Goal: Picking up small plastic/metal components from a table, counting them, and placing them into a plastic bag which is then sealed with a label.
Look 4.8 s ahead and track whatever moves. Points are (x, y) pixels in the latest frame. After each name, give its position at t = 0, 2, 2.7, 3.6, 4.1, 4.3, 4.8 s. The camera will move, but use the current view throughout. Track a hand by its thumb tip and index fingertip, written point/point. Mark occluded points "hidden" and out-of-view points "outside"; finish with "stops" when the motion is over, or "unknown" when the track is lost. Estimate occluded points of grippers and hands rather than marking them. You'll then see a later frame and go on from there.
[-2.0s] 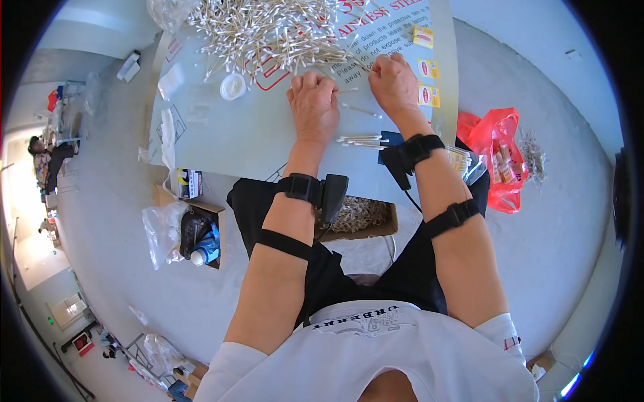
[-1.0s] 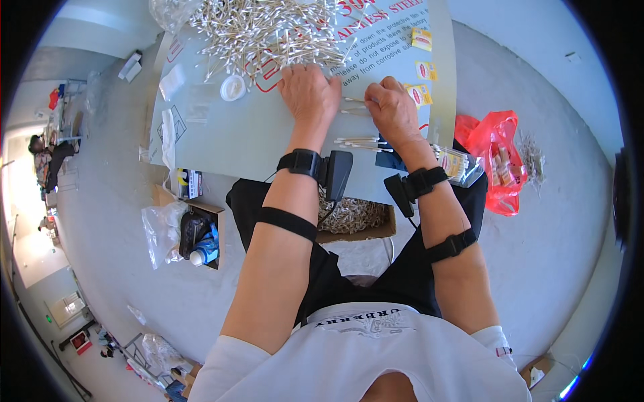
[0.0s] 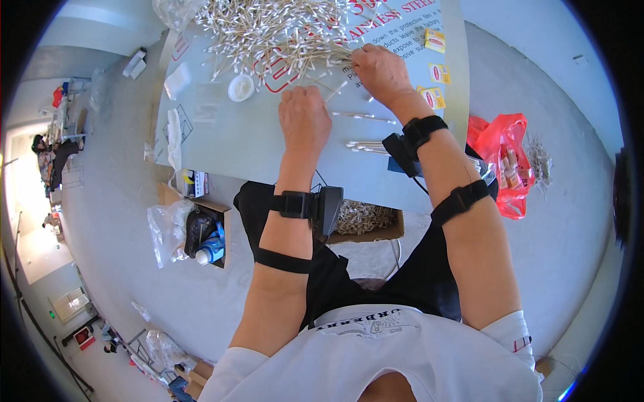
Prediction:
left hand: (316, 103)/(314, 102) (323, 85)/(325, 78) (351, 129)/(354, 114) (353, 129)/(357, 118) (351, 123)/(351, 104) (358, 125)/(357, 108) (360, 127)/(360, 116)
right hand: (355, 64)/(358, 64) (389, 109)/(389, 106) (401, 142)/(398, 128) (382, 155)/(395, 133) (388, 99)/(394, 100) (386, 93)/(391, 94) (384, 113)/(387, 114)

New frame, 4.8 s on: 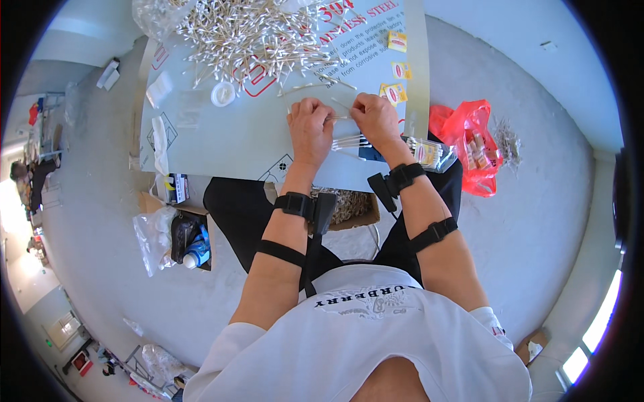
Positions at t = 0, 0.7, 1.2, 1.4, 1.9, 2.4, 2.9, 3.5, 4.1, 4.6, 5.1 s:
left hand: (332, 123)/(332, 114) (334, 122)/(332, 103) (305, 112)/(295, 102) (289, 110)/(281, 106) (302, 107)/(297, 95) (347, 132)/(346, 119) (351, 134)/(338, 104) (330, 122)/(332, 118) (336, 113)/(336, 100) (344, 113)/(347, 104) (362, 166)/(351, 129)
right hand: (354, 109)/(356, 110) (362, 109)/(363, 103) (352, 138)/(356, 127) (351, 143)/(356, 132) (345, 105)/(349, 97) (384, 141)/(387, 131) (388, 119)/(387, 104) (370, 120)/(369, 117) (373, 120)/(373, 107) (397, 111)/(393, 101) (391, 126)/(384, 115)

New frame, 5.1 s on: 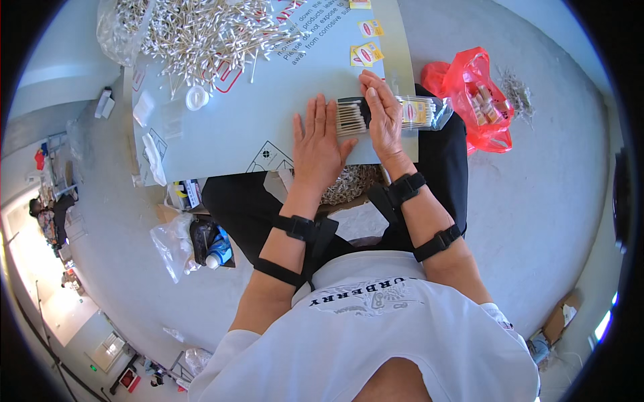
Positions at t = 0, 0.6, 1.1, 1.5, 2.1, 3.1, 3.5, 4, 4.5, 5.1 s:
bunch of cotton swabs: (345, 117) (345, 114) (344, 115) (344, 113) (340, 114) (373, 110) (384, 109) (379, 109) (377, 111) (385, 111)
left hand: (352, 138)/(330, 101) (320, 96)/(308, 76) (344, 135)/(329, 93) (347, 136)/(330, 97) (327, 103)/(305, 80) unknown
right hand: (370, 89)/(362, 79) (365, 91)/(359, 76) (363, 132)/(352, 97) (367, 123)/(359, 93) (355, 98)/(356, 80) (402, 123)/(414, 91) (399, 122)/(410, 91) (400, 119)/(407, 91) (400, 120)/(408, 91) (431, 96)/(437, 84)

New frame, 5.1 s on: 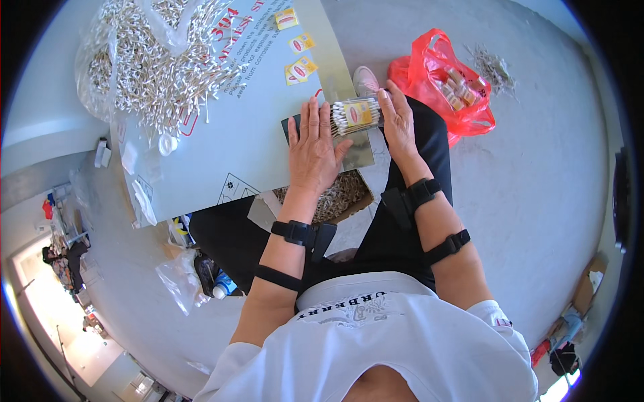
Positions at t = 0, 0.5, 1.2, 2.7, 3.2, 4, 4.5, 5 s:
clear plastic swab bag with yellow label: (358, 114) (363, 111) (373, 108) (253, 136) stops
left hand: (346, 137)/(324, 101) (324, 111)/(306, 87) (335, 122)/(319, 99) (264, 137)/(255, 125) (266, 135)/(253, 126) (266, 137)/(254, 129) (264, 139)/(246, 122) (261, 139)/(235, 116)
right hand: (379, 93)/(385, 78) (374, 89)/(359, 91) (387, 89)/(372, 98) (261, 109)/(258, 106) (254, 73)/(258, 64) (270, 91)/(272, 88) (265, 104)/(265, 94) (262, 103)/(265, 91)

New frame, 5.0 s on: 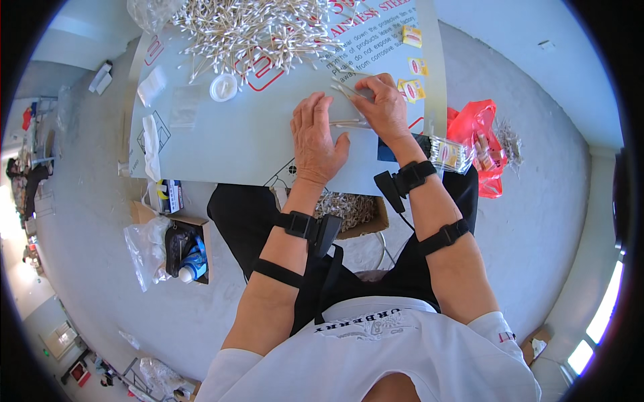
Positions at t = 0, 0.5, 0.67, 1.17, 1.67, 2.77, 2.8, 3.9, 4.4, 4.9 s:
left hand: (340, 134)/(331, 98) (341, 132)/(329, 95) (343, 131)/(333, 98) (347, 129)/(337, 102) (347, 133)/(340, 127) (351, 129)/(339, 102) (350, 130)/(337, 104) (350, 135)/(346, 126) (321, 86)/(314, 80) (315, 88)/(311, 88)
right hand: (353, 98)/(359, 89) (354, 106)/(355, 101) (356, 101)/(357, 99) (359, 96)/(361, 94) (358, 100)/(358, 95) (367, 75)/(373, 69) (367, 77)/(374, 71) (321, 71)/(329, 67) (358, 95)/(362, 90) (351, 100)/(352, 96)

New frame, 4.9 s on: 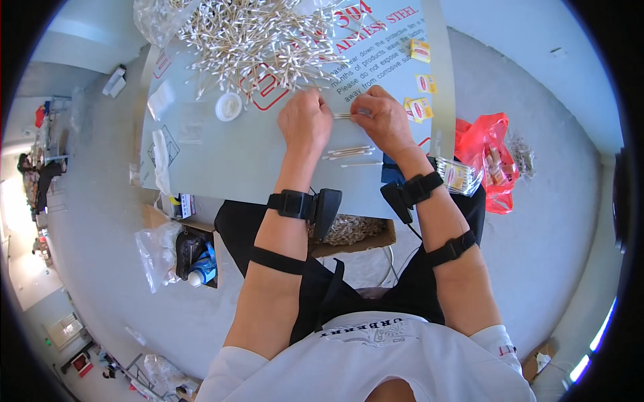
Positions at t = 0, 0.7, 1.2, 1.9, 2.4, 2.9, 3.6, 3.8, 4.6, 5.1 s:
bunch of cotton swabs: (350, 152) (350, 152) (350, 152) (350, 152) (350, 149) (348, 149) (348, 149) (348, 149) (348, 149) (363, 141)
left hand: (320, 105)/(317, 105) (298, 77)/(296, 73) (322, 90)/(320, 89) (330, 118)/(325, 117) (304, 83)/(288, 88) (289, 110)/(287, 113) (305, 102)/(311, 91) (306, 95)/(309, 88) (333, 124)/(336, 122) (374, 153)/(357, 110)
right hand: (357, 118)/(357, 114) (352, 118)/(352, 115) (353, 118)/(353, 111) (355, 123)/(355, 116) (362, 139)/(364, 135) (357, 129)/(362, 126) (349, 126)/(344, 115) (350, 129)/(349, 125) (361, 140)/(364, 138) (401, 146)/(400, 145)

